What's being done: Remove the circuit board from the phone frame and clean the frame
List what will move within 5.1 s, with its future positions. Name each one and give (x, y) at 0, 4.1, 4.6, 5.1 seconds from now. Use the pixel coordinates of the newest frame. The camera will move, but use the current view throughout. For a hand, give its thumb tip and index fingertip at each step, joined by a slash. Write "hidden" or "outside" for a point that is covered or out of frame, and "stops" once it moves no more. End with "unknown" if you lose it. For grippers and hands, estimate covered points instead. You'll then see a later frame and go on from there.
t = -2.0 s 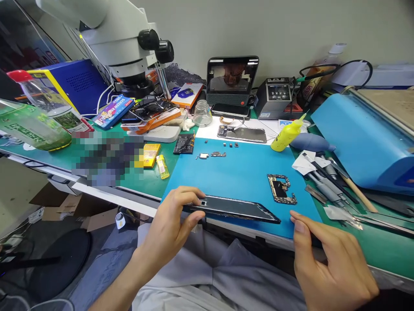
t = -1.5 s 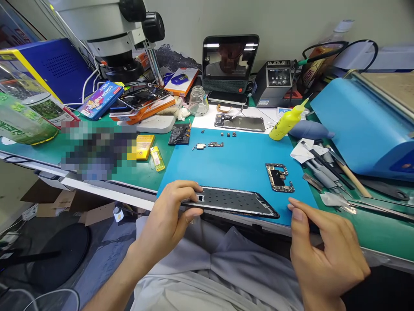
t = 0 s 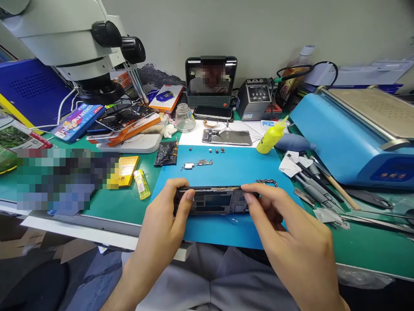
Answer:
black phone frame: (213, 201) (213, 215) stops
left hand: (189, 186)/(188, 190) (203, 225)/(198, 190) (203, 225)/(197, 192) (200, 223)/(196, 188)

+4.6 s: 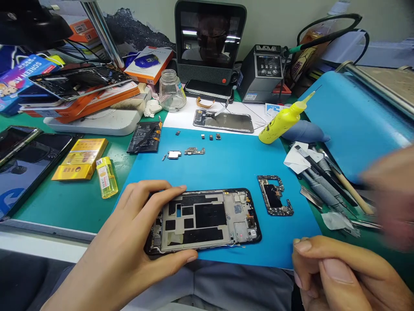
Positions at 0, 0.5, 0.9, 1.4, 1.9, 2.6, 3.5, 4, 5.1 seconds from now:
left hand: (187, 234)/(183, 190) (184, 232)/(181, 186) (184, 235)/(181, 184) (186, 236)/(181, 185) (179, 229)/(180, 185) (188, 238)/(182, 187) (191, 240)/(184, 190) (192, 238)/(185, 190) (180, 226)/(185, 186)

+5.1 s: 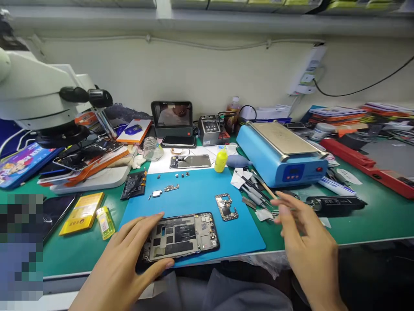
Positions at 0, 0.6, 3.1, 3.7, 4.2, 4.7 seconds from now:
black phone frame: (180, 238) (198, 230) (180, 232) (180, 232) (180, 232) (185, 224)
left hand: (163, 248)/(162, 213) (220, 233)/(216, 199) unknown
right hand: (279, 206)/(273, 194) (254, 193)/(249, 189) outside unknown

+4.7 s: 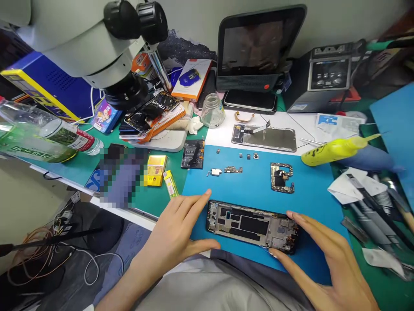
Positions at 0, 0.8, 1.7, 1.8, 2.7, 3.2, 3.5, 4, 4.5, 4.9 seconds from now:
black phone frame: (251, 227) (256, 216) (252, 229) (252, 230) (257, 233) (255, 231) (235, 224) (238, 224) stops
left hand: (220, 243)/(212, 192) (221, 224)/(219, 178) (219, 231)/(218, 224) (219, 229)/(218, 222) (220, 222)/(214, 216) (218, 221)/(215, 214) (212, 224)/(209, 200) (216, 221)/(215, 192) (220, 231)/(221, 195) (220, 231)/(219, 196)
right hand: (279, 244)/(292, 211) (278, 233)/(301, 201) (306, 265)/(325, 244) (306, 262)/(323, 244) (306, 250)/(315, 248) (304, 248)/(311, 242) (367, 271)/(375, 249) (395, 241)/(382, 230) (400, 241)/(391, 236) (406, 228)/(392, 223)

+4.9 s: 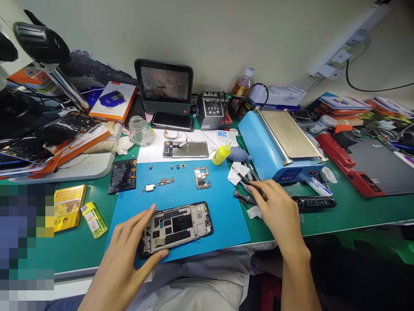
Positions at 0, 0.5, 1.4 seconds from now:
right hand: (252, 186)/(250, 185) (266, 188)/(264, 188) (249, 201)/(247, 194)

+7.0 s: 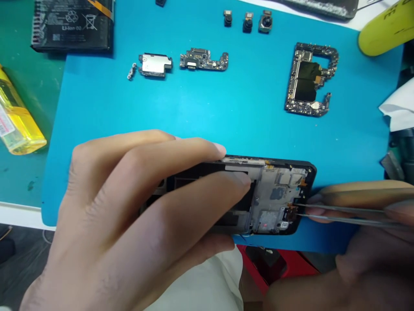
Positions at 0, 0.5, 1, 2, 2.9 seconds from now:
black phone frame: hidden (231, 198) (231, 199) (285, 201) (265, 188)

